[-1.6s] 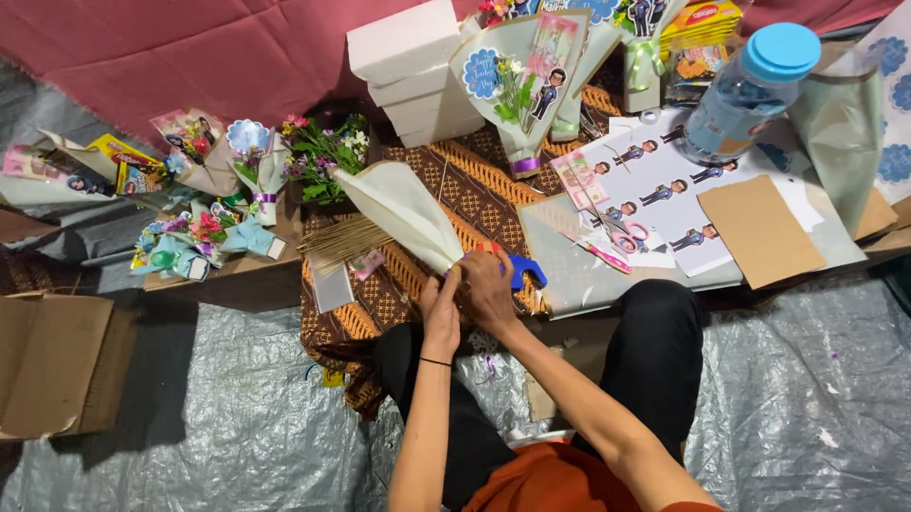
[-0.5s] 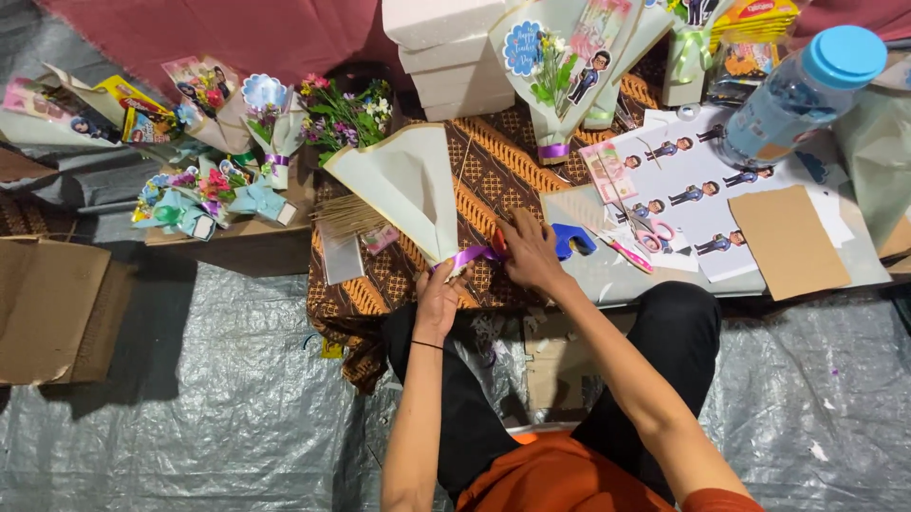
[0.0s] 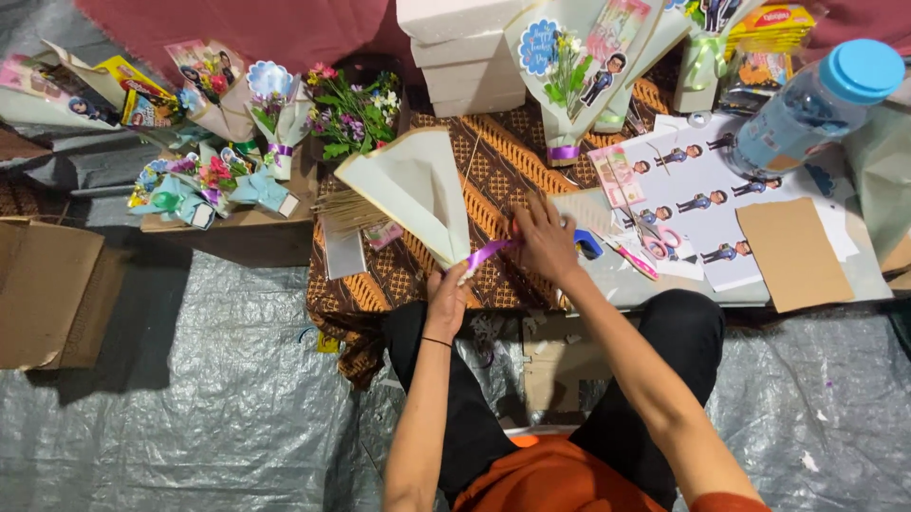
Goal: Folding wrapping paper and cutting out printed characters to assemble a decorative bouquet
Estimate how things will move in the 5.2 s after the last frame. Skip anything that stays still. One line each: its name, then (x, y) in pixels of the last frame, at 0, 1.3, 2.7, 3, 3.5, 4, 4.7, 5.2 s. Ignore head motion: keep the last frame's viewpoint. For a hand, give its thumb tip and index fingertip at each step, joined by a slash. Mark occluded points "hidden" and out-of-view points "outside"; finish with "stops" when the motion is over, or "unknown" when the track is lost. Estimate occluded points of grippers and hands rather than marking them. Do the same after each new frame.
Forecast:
pale gold-edged wrapping paper cone: (416, 192) (429, 200) (406, 184) (432, 179) (452, 178) (479, 188) (432, 182) (489, 157)
left hand: (469, 261)/(458, 253) (479, 261)/(477, 277) (475, 238)/(460, 237) (485, 251)/(468, 245) (490, 270)/(479, 252) (504, 279)/(489, 252) (478, 262)/(466, 249) (531, 256)/(520, 240)
right hand: (523, 247)/(515, 209) (500, 252)/(502, 256) (540, 279)/(559, 252) (516, 303)/(518, 287) (515, 291)/(520, 282) (501, 273)/(509, 256) (591, 262)/(583, 250) (631, 224)/(639, 226)

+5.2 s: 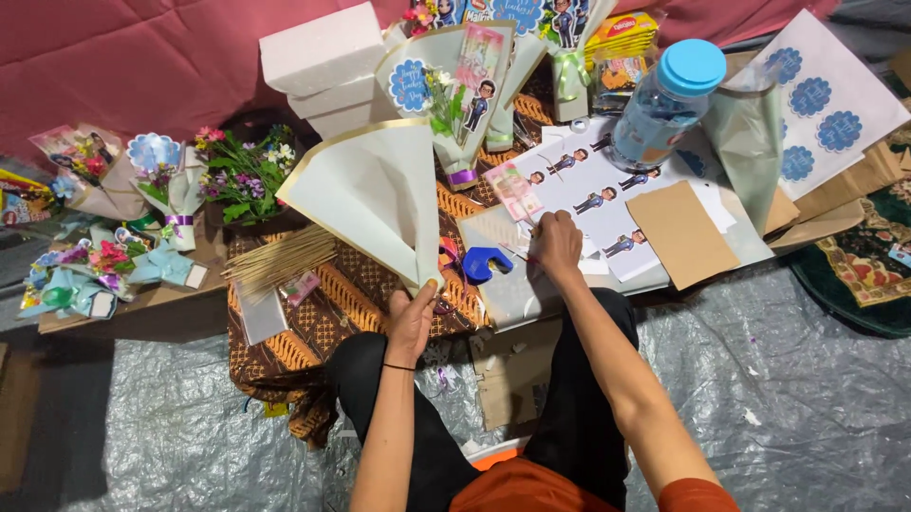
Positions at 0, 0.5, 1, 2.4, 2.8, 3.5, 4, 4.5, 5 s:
pale gold-edged wrapping paper cone: (377, 195) (330, 201) (249, 241) (236, 200) (283, 202) (315, 187) (280, 164) (290, 173) (295, 173)
pink banknote on a stick: (514, 191) (563, 157) (584, 148) (642, 138) (581, 123) (439, 180) (410, 187) (409, 189) (391, 207)
left hand: (436, 282)/(426, 267) (413, 271)/(404, 260) (346, 292)/(341, 282) (342, 279)/(327, 275) (357, 276)/(340, 276) (374, 252)/(339, 260) (339, 226)/(309, 237) (341, 234)/(306, 241) (400, 221)/(404, 222)
right hand: (535, 231)/(542, 231) (555, 220)/(554, 214) (568, 212)/(567, 206) (646, 221)/(648, 215) (607, 208)/(609, 203) (477, 236)/(477, 232) (453, 234)/(450, 233) (452, 233)/(449, 232) (436, 248)/(434, 249)

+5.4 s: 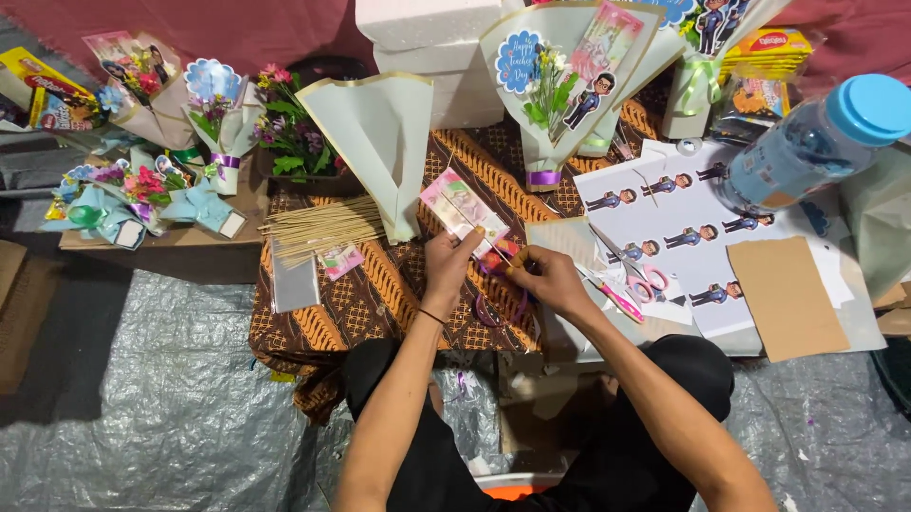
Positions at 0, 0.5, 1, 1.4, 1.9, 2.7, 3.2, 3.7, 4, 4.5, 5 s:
purple ribbon roll: (497, 257) (497, 257) (512, 264) (512, 263) (515, 273) (443, 267) (421, 267) (404, 265) (403, 274) stops
blue tape dispenser: (546, 283) (546, 283) (546, 283) (546, 283) (540, 291) (498, 284) (479, 286) (459, 286) stops
pink banknote on a stick: (464, 212) (490, 176) (483, 160) stops
pink-handled scissors: (633, 270) (633, 270) (633, 270) (633, 270) (633, 270) (633, 270) (625, 271) (632, 276) (629, 279) (606, 292) (580, 296)
pink craft knife: (619, 299) (619, 299) (619, 299) (619, 299) (619, 299) (619, 299) (605, 293) (614, 299) (616, 305) (591, 316) (577, 336)
white paper offcuts: hidden hidden hidden hidden hidden hidden hidden hidden hidden (576, 292) (556, 289)
left hand: (484, 227)/(483, 235) (491, 241)/(487, 229) (509, 270)/(506, 243) (506, 274)/(500, 245) (531, 294)/(533, 265) (502, 295)/(505, 256) (469, 302)/(484, 265) (444, 315)/(460, 257) (508, 296)/(517, 264) (570, 345)/(566, 302) (569, 341)/(569, 298)
right hand: (512, 274)/(513, 270) (529, 236)/(531, 231) (516, 211)/(521, 204) (573, 251)/(574, 245) (550, 316)/(557, 277) (528, 308)/(525, 262) (619, 305)/(615, 283) (631, 302)/(647, 277) (640, 309)/(643, 292) (594, 331)/(602, 305) (568, 343)/(579, 302)

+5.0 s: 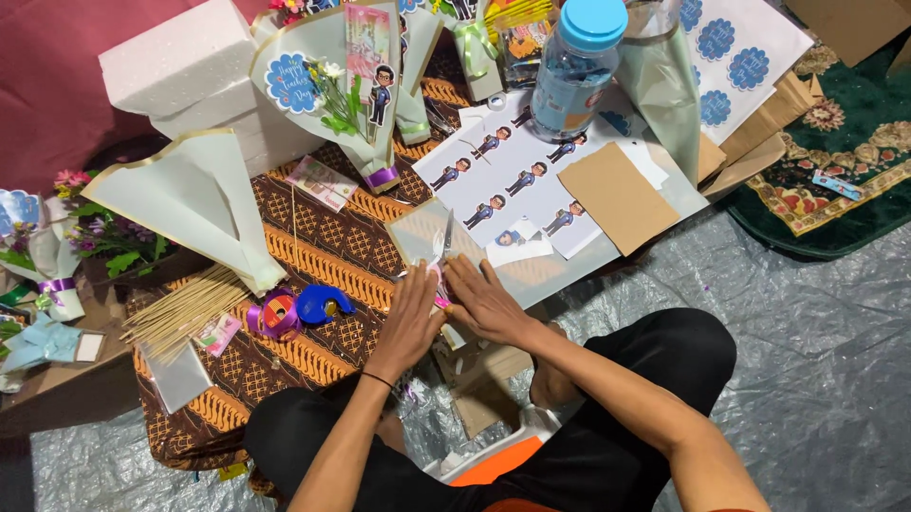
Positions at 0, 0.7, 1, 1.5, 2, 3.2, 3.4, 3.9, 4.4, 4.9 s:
pink-handled scissors: (443, 263) (427, 267) (435, 286) stops
left hand: (447, 306)/(435, 270) (457, 321)/(454, 285) (458, 318)/(453, 284) (470, 303)/(456, 276) (524, 273)/(506, 259) (522, 247)/(513, 250) (520, 250)/(517, 252) (518, 255)/(509, 241) (516, 259)/(481, 237) (517, 265)/(485, 234)
right hand: (447, 309)/(445, 269) (487, 289)/(505, 250) (486, 289)/(505, 250) (496, 280)/(510, 250) (548, 254)/(552, 230) (547, 238)/(555, 213) (546, 238)/(562, 208) (539, 238)/(560, 212) (541, 235)/(559, 210) (532, 234)/(560, 206)

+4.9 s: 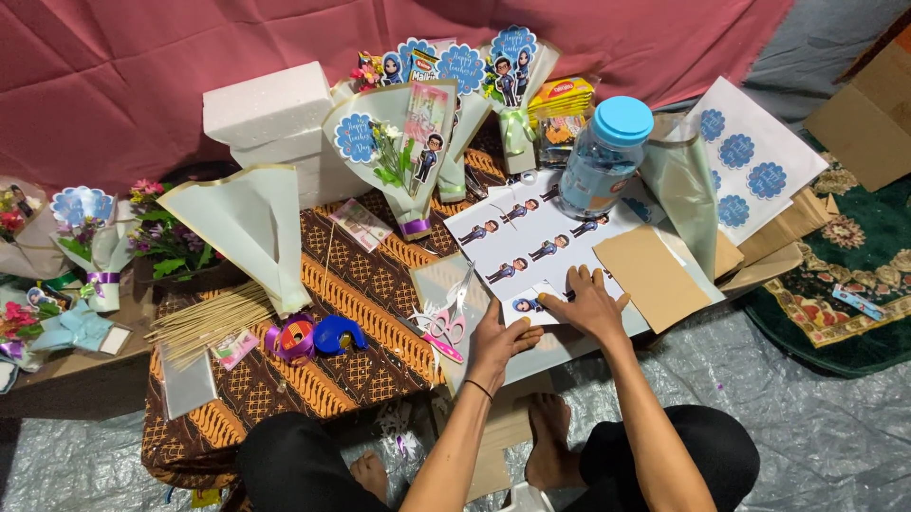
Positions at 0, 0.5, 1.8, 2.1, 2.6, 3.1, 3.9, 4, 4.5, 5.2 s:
printed sheet of men in suits: (547, 238) (547, 238) (546, 240) (546, 238) (545, 243) (552, 220) (553, 214) (556, 215) (558, 224) (556, 232)
left hand: (525, 322)/(499, 290) (523, 333)/(520, 326) (501, 392)/(501, 390) (498, 389)/(498, 385) (494, 386)/(493, 379) (488, 383)/(489, 376) (491, 378)/(485, 364) (489, 378)/(480, 379) (525, 311)/(522, 301) (556, 310)/(532, 287)
right hand: (542, 296)/(572, 275) (539, 290)/(575, 273) (537, 295)/(567, 275) (517, 303)/(547, 265) (501, 300)/(507, 272) (551, 257)/(548, 262) (573, 256)/(564, 254) (570, 254)/(560, 254) (554, 258)/(556, 260) (540, 259)/(543, 265)

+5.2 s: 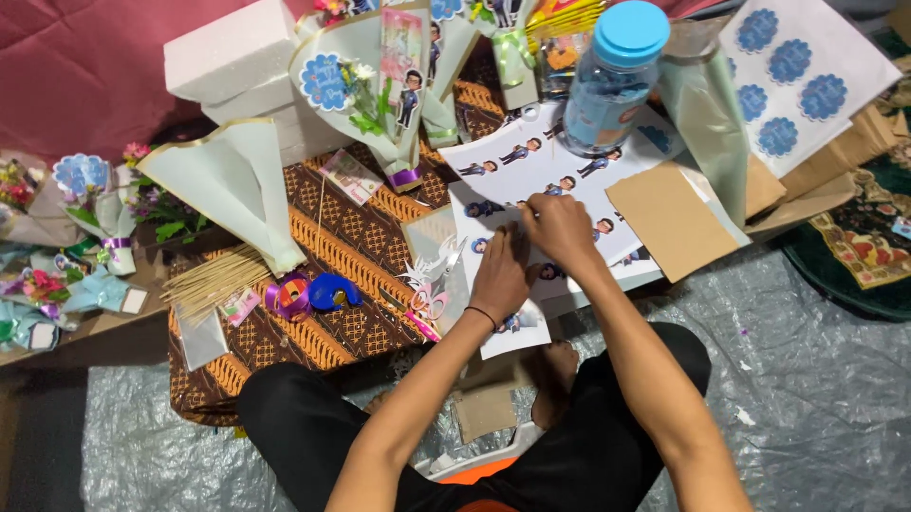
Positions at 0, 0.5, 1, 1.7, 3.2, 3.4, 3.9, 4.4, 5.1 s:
pink-handled scissors: (431, 294) (449, 260) (433, 269) (430, 270) (524, 227) (550, 242) (552, 248) (557, 246) (574, 219)
printed sheet of women in blue hijabs: (538, 257) (538, 257) (538, 257) (538, 257) (538, 257) (538, 257) (514, 272) (491, 279) (354, 300)
left hand: (544, 264)/(520, 239) (458, 278)/(455, 264) (438, 282)/(423, 279) (427, 263)/(427, 272) (445, 298)/(445, 293) (454, 319)/(449, 307) (464, 304)/(467, 297) (451, 322)/(441, 294) (247, 353)/(255, 307)
right hand: (525, 210)/(529, 216) (526, 246)/(528, 251) (511, 315)/(514, 309) (440, 300)/(438, 278) (521, 260)/(520, 231) (556, 272)/(551, 242) (560, 280)/(555, 256) (560, 274)/(556, 249) (573, 247)/(571, 236)

